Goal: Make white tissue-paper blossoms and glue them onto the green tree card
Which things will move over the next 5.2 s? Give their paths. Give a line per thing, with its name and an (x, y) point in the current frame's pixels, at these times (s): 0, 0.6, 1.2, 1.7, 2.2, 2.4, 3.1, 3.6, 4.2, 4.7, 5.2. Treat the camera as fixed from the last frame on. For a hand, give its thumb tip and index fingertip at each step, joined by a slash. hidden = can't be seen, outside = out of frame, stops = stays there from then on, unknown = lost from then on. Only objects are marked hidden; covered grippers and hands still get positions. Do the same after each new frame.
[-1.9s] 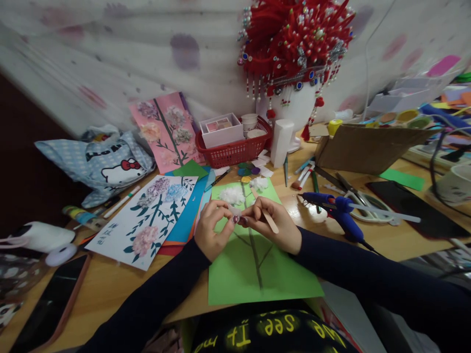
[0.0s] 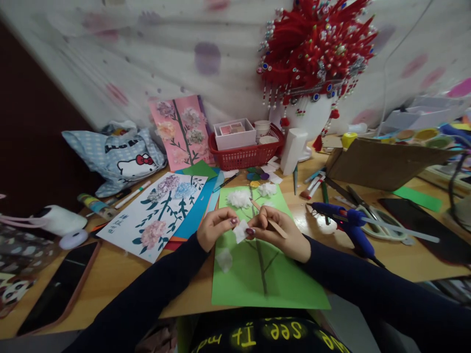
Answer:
white tissue-paper piece: (241, 230) (248, 219) (246, 219) (248, 221) (246, 223) (248, 222) (246, 223) (246, 223) (247, 223) (247, 220) (235, 213)
left hand: (238, 221)/(235, 230) (243, 224)/(249, 219) (240, 222)/(247, 220) (247, 229)/(241, 229) (242, 226)/(241, 225) (240, 228)/(244, 225) (240, 226)/(244, 228) (242, 224)/(244, 227) (243, 223)/(245, 227) (243, 222)/(249, 222) (232, 210)/(232, 212)
right hand: (252, 232)/(267, 227) (253, 224)/(272, 222) (258, 225)/(272, 225) (257, 225)/(274, 224) (254, 224)/(272, 223) (253, 223)/(271, 222) (252, 223)/(271, 223) (252, 224)/(270, 225) (252, 223)/(270, 224) (252, 223)/(271, 225) (254, 220)/(271, 224)

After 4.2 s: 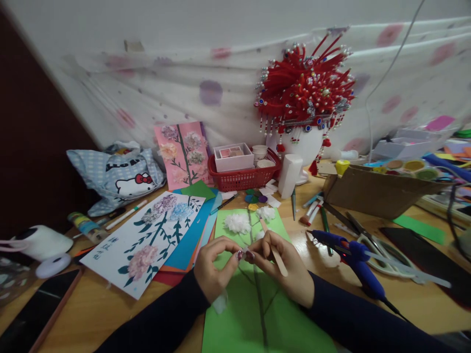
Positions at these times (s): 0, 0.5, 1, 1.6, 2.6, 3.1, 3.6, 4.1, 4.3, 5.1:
wooden craft stick: (276, 254) (277, 256) (276, 255) (256, 270) (282, 256) (276, 250) (276, 251) (276, 243) (265, 230) (285, 254)
white tissue-paper piece: (244, 254) (244, 250) (231, 241) (215, 229) (243, 249) (244, 253) (244, 248) (247, 248) (248, 240) (264, 241)
white tissue-paper piece: hidden hidden (241, 247) (223, 284) (218, 286) stops
left hand: (239, 253)/(242, 257) (239, 252)/(246, 253) (228, 237)/(228, 240) (211, 222)/(210, 225) (241, 248)/(241, 246) (243, 251)/(245, 251) (241, 250)/(238, 234) (243, 257)/(247, 242) (243, 250)/(244, 240) (263, 254)/(263, 237)
right hand: (249, 254)/(268, 256) (249, 255)/(269, 257) (251, 251)/(269, 256) (240, 285)/(252, 282) (258, 250)/(275, 255) (251, 249)/(270, 250) (248, 251)/(268, 252) (255, 246)/(271, 248) (266, 236)/(272, 249) (291, 254)/(286, 262)

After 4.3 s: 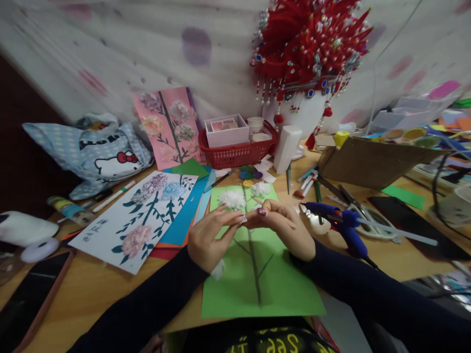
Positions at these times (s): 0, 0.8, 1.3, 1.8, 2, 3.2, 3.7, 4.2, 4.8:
wooden craft stick: (261, 204) (280, 225) (282, 229) (281, 227) (279, 227) (284, 218) (288, 227) (291, 237) (284, 225)
white tissue-paper piece: (244, 215) (260, 215) (260, 212) (257, 216) (257, 216) hidden hidden hidden hidden
white tissue-paper piece: (215, 258) (215, 258) (215, 258) (215, 258) (215, 258) (215, 258) (208, 248) (254, 245) (267, 223)
left hand: (238, 224)/(240, 215) (258, 227)/(258, 211) (261, 221)/(258, 208) (247, 219)/(248, 207) (243, 222)/(246, 210) (217, 239)/(218, 238) (214, 237)/(212, 239) (260, 241)/(266, 234) (266, 227)/(269, 228)
right hand: (263, 209)/(268, 221) (286, 225)/(280, 233) (291, 229)/(285, 236) (285, 223)/(282, 233) (283, 220)/(281, 233) (288, 195)/(282, 224) unknown

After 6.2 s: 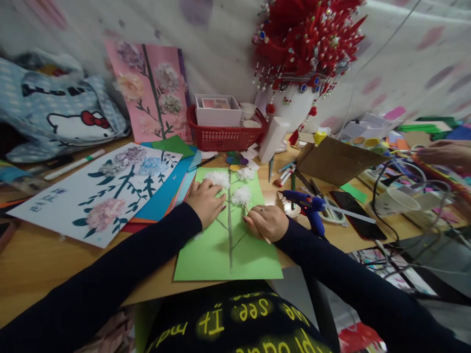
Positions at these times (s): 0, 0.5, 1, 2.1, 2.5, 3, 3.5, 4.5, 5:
wooden craft stick: (248, 214) (274, 206) (269, 209) (249, 256) (242, 200) (232, 192) (232, 200) (237, 200) (233, 208)
green tree card: (230, 226) (230, 226) (230, 226) (211, 212) (199, 228) stops
white tissue-paper piece: (198, 236) (198, 236) (198, 236) (225, 247) (224, 194) (209, 196) (213, 208) (217, 204) (216, 213)
left hand: (224, 205)/(225, 200) (222, 205)/(225, 200) (208, 197)/(215, 194) (138, 192)/(119, 188) (188, 193)/(179, 179) (214, 208)/(205, 190) (218, 214)/(211, 197) (216, 213)/(203, 211) (219, 223)/(207, 220)
right hand: (246, 217)/(252, 224) (287, 190)/(271, 208) (284, 215)/(265, 216) (235, 260)/(226, 260) (221, 208)/(223, 215) (213, 199)/(213, 203) (214, 210)/(216, 208) (221, 208)/(222, 212) (216, 217)/(215, 221)

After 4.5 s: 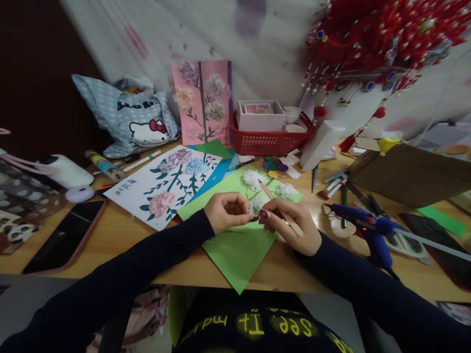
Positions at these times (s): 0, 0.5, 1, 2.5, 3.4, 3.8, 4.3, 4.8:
wooden craft stick: (281, 209) (276, 217) (275, 218) (274, 215) (281, 211) (261, 223) (275, 186) (267, 188)
white tissue-paper piece: (255, 210) (254, 219) (254, 218) (251, 212) (248, 209) (230, 228) (269, 247) (269, 247)
white tissue-paper piece: hidden hidden hidden hidden (242, 211) (232, 190) (246, 180) (247, 195)
left hand: (257, 219)/(243, 214) (260, 229)/(247, 224) (260, 230)/(248, 226) (252, 214)/(246, 219) (240, 205)/(233, 211) (226, 186)/(222, 192) (241, 181)/(237, 184) (244, 193)/(241, 197)
right hand: (263, 215)/(263, 219) (258, 223)/(254, 227) (258, 221)/(256, 229) (259, 219)/(255, 226) (266, 211)/(260, 220) (247, 230)/(243, 228) (280, 174)/(279, 190) (266, 172)/(269, 190)

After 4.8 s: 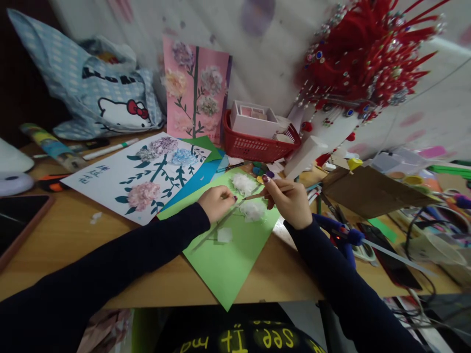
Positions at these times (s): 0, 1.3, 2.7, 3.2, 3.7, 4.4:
wooden craft stick: (261, 195) (280, 201) (295, 212) (303, 216) (290, 216) (286, 228)
green tree card: (227, 230) (235, 232) (262, 247) (267, 246) stops
white tissue-paper piece: (238, 200) (224, 196) (270, 235) (274, 219) (275, 212) (276, 214)
left hand: (235, 197)/(232, 202) (219, 191)/(217, 193) (264, 227)/(265, 231) (268, 216)/(268, 219) (269, 214)/(271, 209) (264, 218)/(263, 203)
right hand: (263, 179)/(262, 197) (279, 179)/(276, 203) (296, 187)/(297, 211) (313, 190)/(304, 214) (294, 195)/(299, 220) (277, 232)/(292, 245)

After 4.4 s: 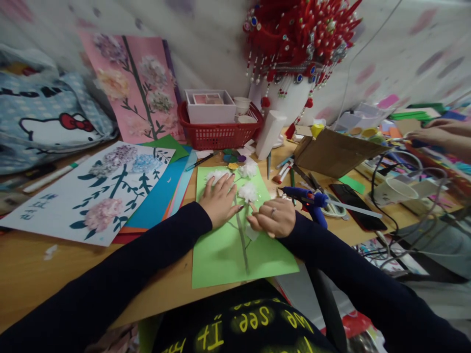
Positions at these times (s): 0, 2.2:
left hand: (239, 203)/(237, 189) (216, 285)/(225, 260)

